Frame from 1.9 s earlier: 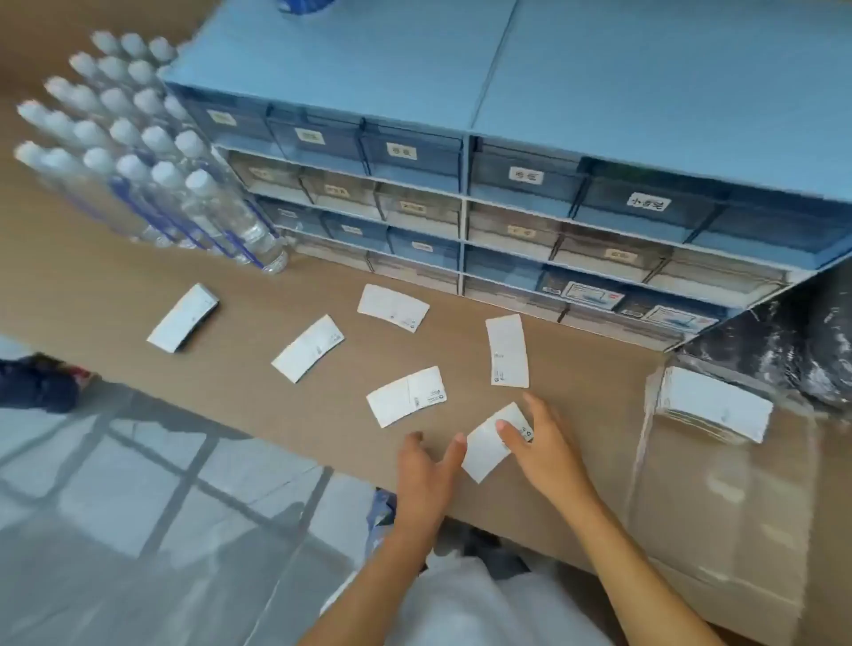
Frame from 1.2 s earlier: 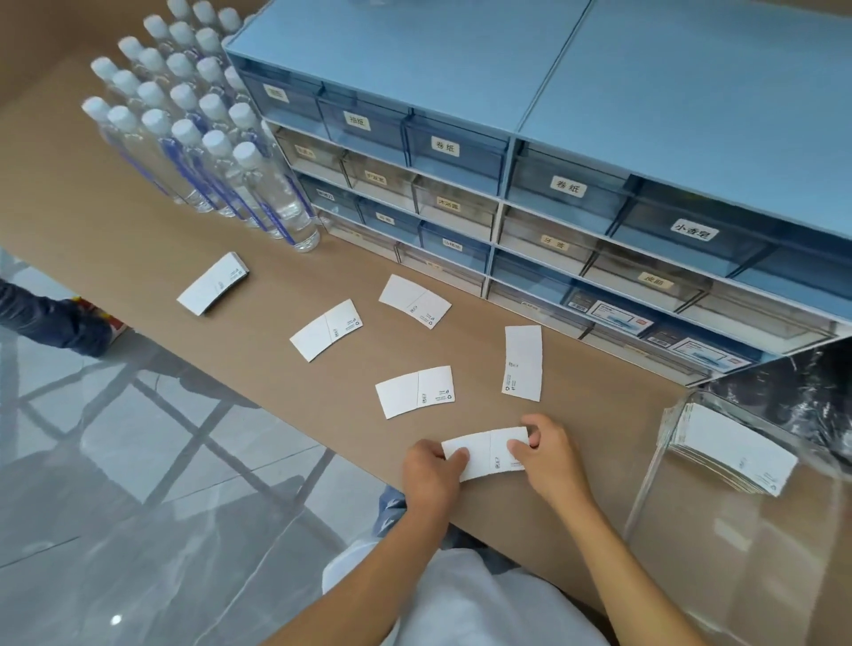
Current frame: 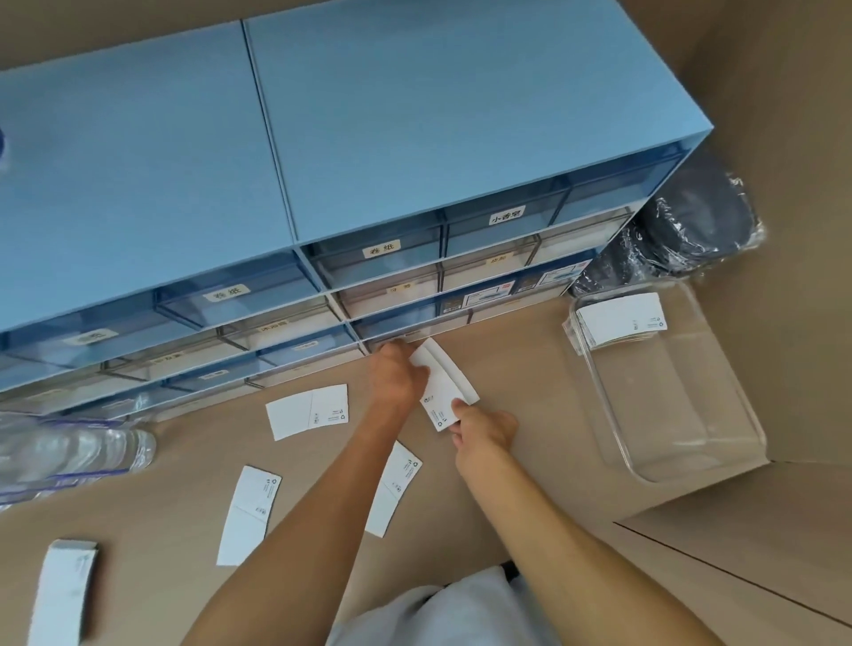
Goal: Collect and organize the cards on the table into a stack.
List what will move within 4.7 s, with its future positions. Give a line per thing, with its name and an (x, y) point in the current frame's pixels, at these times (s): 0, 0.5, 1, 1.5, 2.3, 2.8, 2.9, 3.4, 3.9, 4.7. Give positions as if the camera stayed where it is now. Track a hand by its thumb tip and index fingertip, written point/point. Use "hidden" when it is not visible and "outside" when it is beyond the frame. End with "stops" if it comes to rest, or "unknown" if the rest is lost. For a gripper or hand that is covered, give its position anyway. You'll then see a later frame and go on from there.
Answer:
white curved card: (438, 396) (444, 397) (396, 445) (386, 498) (365, 485) (315, 429) (312, 419) (311, 416) (328, 461) (251, 524)
white curved card: (451, 373) (453, 376) (383, 419) hidden hidden hidden hidden hidden hidden hidden
white curved card: (394, 487) (394, 487) (394, 487) (361, 490) hidden hidden hidden hidden hidden hidden
white curved card: (307, 410) (307, 410) (307, 410) (307, 410) (307, 410) (307, 410) (307, 410) (303, 393) (313, 437) hidden
left hand: (420, 365)/(414, 352) (424, 368)/(415, 352) (363, 448)/(353, 459) (360, 512)/(358, 532) (325, 499)/(322, 511) (277, 432)/(273, 443) (271, 421)/(268, 430) (272, 411)/(265, 422) (293, 474)/(285, 480) (231, 558)/(227, 584)
right hand: (451, 404)/(467, 412) (460, 403)/(472, 399) (414, 421)/(419, 413) (398, 459)/(402, 453) (375, 454)/(387, 451) (338, 410)/(344, 424) (335, 408)/(339, 417) (333, 405)/(342, 399) (347, 436)/(343, 428) (261, 482)/(273, 469)

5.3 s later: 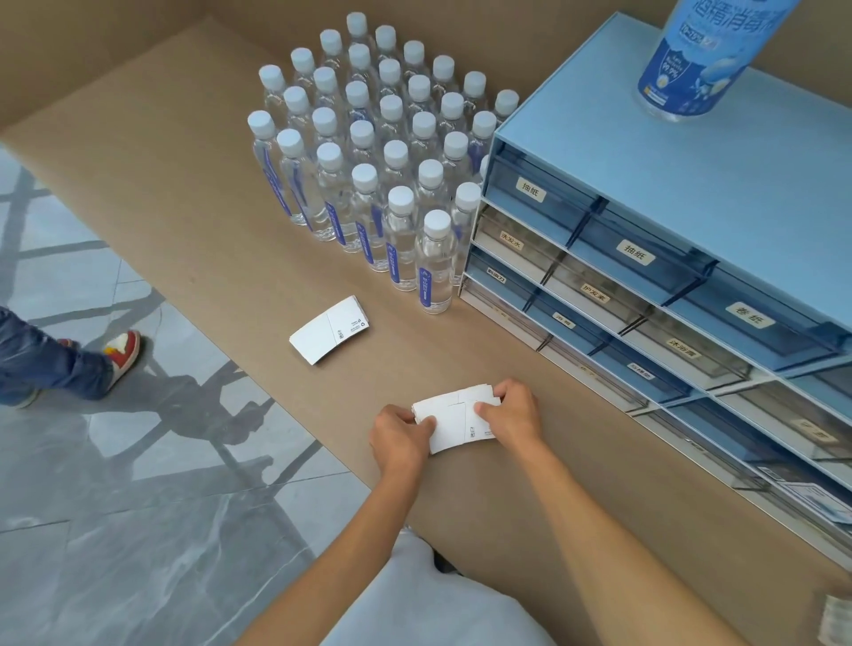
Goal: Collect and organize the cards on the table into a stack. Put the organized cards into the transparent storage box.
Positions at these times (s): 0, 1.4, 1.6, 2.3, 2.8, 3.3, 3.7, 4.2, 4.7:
white curved card: (457, 420) (596, 510) (603, 515) (602, 509) (603, 506) (603, 504) (574, 484) (449, 404) (340, 343)
left hand: (428, 417)/(413, 417) (593, 492)/(593, 483) (587, 473)/(605, 496) (579, 466)/(589, 471) (577, 464)/(588, 482) (577, 459)/(587, 483) (568, 496)/(563, 466) (427, 399)/(418, 401) (316, 347)/(309, 358)
right hand: (480, 406)/(491, 398) (641, 523)/(621, 524) (644, 523)/(624, 520) (651, 526)/(621, 511) (647, 519)/(622, 508) (648, 514)/(618, 505) (618, 492)/(606, 487) (475, 399)/(475, 393) (357, 330)/(367, 339)

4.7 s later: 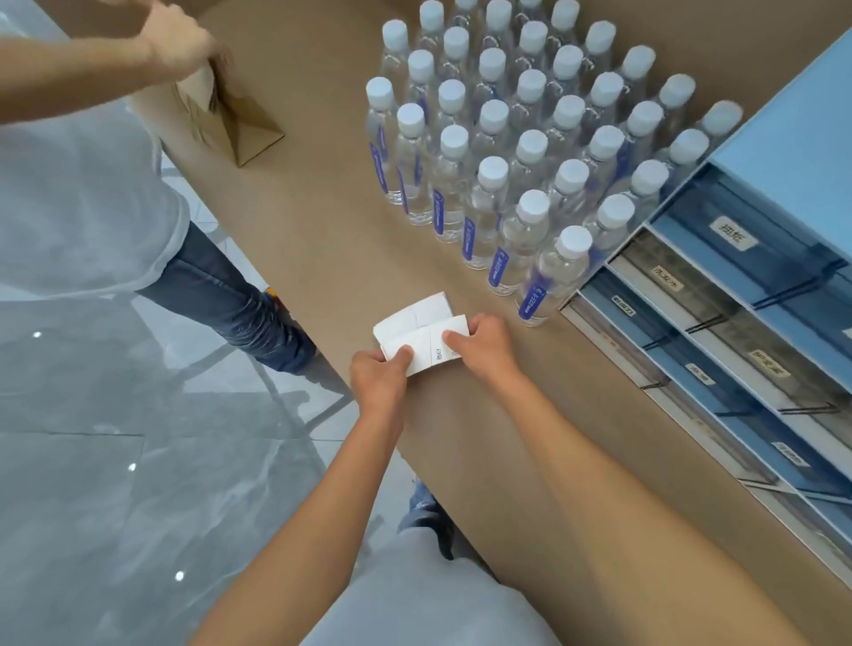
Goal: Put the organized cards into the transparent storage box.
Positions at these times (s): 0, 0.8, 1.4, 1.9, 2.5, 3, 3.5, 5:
white curved card: (427, 346) (414, 326) (536, 405) (705, 585) (737, 626) (739, 633) (732, 627) (740, 632)
small stack of white cards: (410, 317) (414, 320) (539, 376) (718, 552) hidden hidden hidden hidden
left hand: (403, 347)/(394, 357) (398, 330)/(388, 342) (516, 398)/(506, 387) (677, 570)/(680, 540) (711, 626)/(726, 584) (729, 610)/(720, 581) (717, 584)/(708, 553) (723, 568)/(724, 592)
right hand: (448, 335)/(456, 346) (431, 313)/(453, 307) (560, 407)/(570, 398) (730, 612)/(759, 588) outside/(778, 644) outside outside/(775, 634) outside/(767, 632)

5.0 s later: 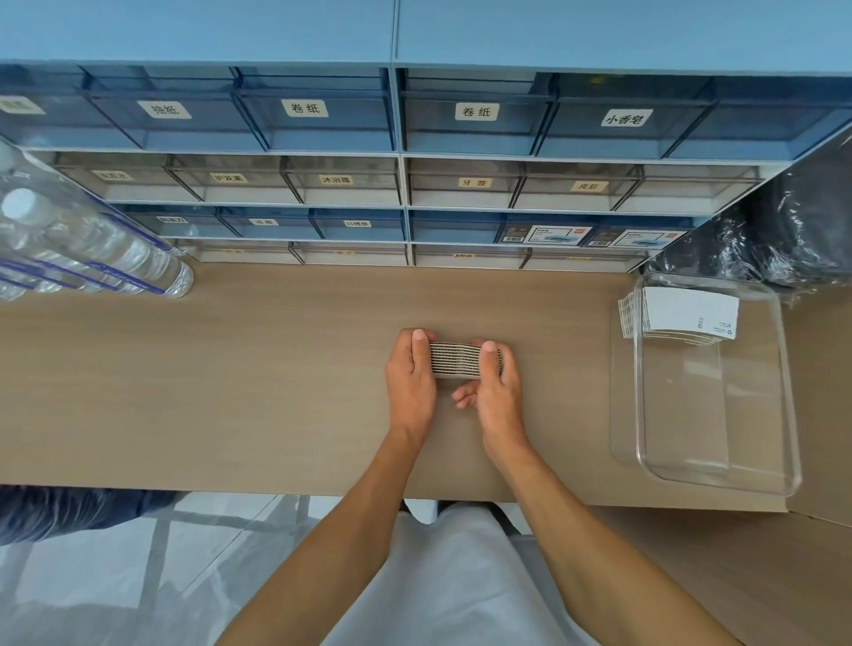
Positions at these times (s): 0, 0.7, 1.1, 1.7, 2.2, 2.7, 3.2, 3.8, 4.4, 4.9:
white curved card: (455, 362) (457, 361) (455, 358) (471, 352) (556, 333) (597, 370) (743, 375) (689, 360) (675, 356) (684, 359)
left hand: (416, 334)/(435, 347) (429, 334)/(437, 355) (465, 370)/(443, 350) (477, 356)/(448, 328) (556, 332)/(513, 314) (596, 389)/(584, 370) (752, 387)/(721, 377) (701, 364)/(688, 369) (687, 360)/(690, 376) (695, 348)/(701, 375)
right hand: (489, 341)/(470, 345) (481, 341)/(468, 352) (481, 337)/(467, 346) (495, 349)/(496, 330) (564, 339)/(565, 321) (606, 379)/(613, 365) (779, 386)/(751, 376) (713, 366)/(679, 370) (683, 360)/(658, 374) (703, 360)/(686, 380)

